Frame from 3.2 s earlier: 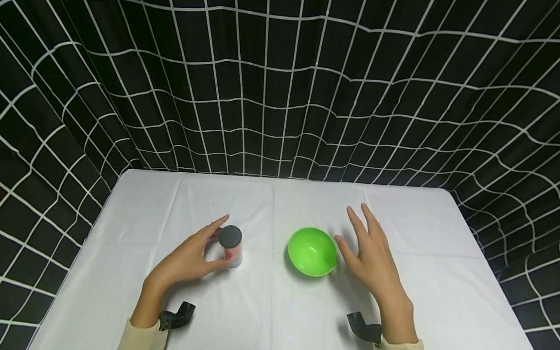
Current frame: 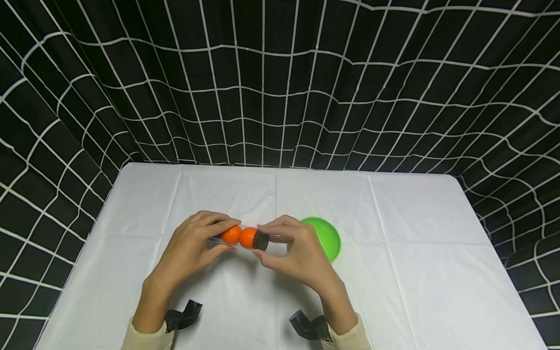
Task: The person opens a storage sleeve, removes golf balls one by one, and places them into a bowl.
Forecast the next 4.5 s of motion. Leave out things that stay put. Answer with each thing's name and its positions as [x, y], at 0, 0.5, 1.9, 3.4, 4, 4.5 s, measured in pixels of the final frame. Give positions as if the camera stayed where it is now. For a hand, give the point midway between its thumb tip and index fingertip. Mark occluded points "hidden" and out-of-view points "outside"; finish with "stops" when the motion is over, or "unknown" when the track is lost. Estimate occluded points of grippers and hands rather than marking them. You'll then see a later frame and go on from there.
clear plastic tube: [235, 236] [232, 235] [221, 228] stops
black round cap: [261, 241] [258, 239] [262, 228] [256, 250] stops
orange golf ball: [248, 237] [245, 236] [235, 227] [235, 224] [238, 226] [240, 225]
orange golf ball: [231, 234] [228, 234] [214, 228] stops
blue golf ball: [215, 237] [211, 237] [198, 233] stops
left hand: [253, 230] [251, 229] [239, 225] stops
right hand: [270, 237] [267, 234] [272, 225] [270, 244] [268, 244] [272, 226]

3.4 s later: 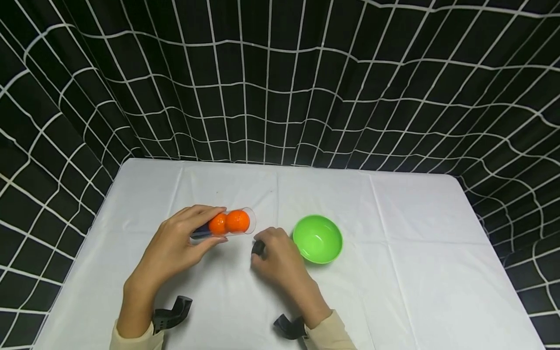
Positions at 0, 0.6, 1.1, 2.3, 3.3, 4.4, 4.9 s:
orange golf ball: [238, 221] [242, 225] [245, 224] [252, 228] [289, 221] [320, 229] [321, 230]
blue golf ball: [202, 229] [205, 231] [204, 229] [206, 217] [205, 223] [207, 229] [207, 230]
right hand: [272, 242] [269, 242] [275, 223] [273, 224] [299, 218] [325, 224] [326, 225]

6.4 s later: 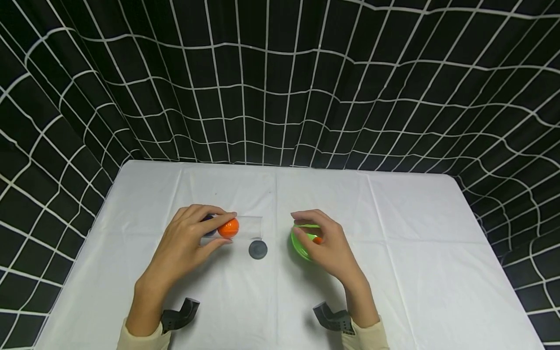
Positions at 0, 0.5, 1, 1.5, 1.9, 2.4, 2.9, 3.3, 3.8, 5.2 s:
orange golf ball: [228, 227] [229, 226] [244, 226] [258, 230] [264, 231] [289, 221] [308, 222] [308, 225] [310, 228] [305, 244]
blue golf ball: [209, 224] [209, 220] [223, 224] [235, 227] [242, 228] [239, 225] [210, 223] [208, 223] [207, 223] [210, 220]
right hand: [302, 220] [290, 223] [284, 224] [279, 225] [278, 226] [300, 218] [316, 219] [316, 222] [317, 223] [290, 223]

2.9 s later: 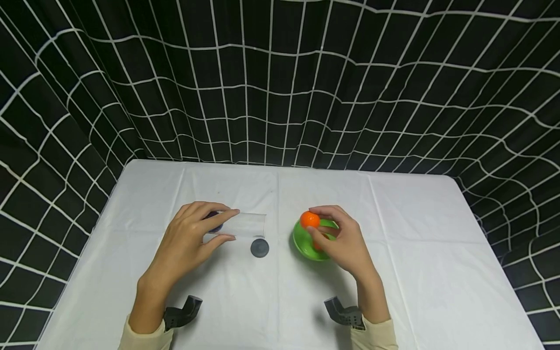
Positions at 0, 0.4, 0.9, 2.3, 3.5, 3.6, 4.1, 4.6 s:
orange golf ball: [310, 221] [310, 223] [312, 226] [309, 242] stops
blue golf ball: [213, 221] [211, 221] [211, 221] [214, 218] [269, 227] [271, 226] [299, 218] [313, 219]
right hand: [317, 218] [318, 220] [319, 222] [292, 222] [283, 224] [287, 223] [309, 217] [320, 218]

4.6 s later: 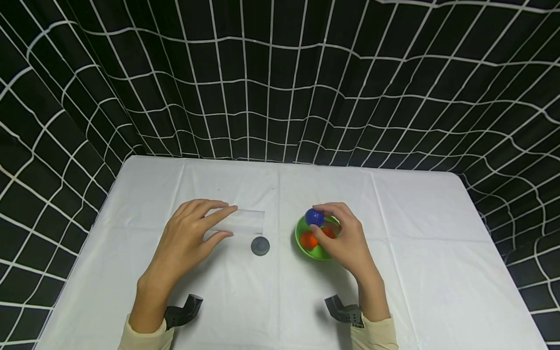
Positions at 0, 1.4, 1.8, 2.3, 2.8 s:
clear plastic tube: [233, 221] [236, 221] [232, 219] [228, 224] [224, 229]

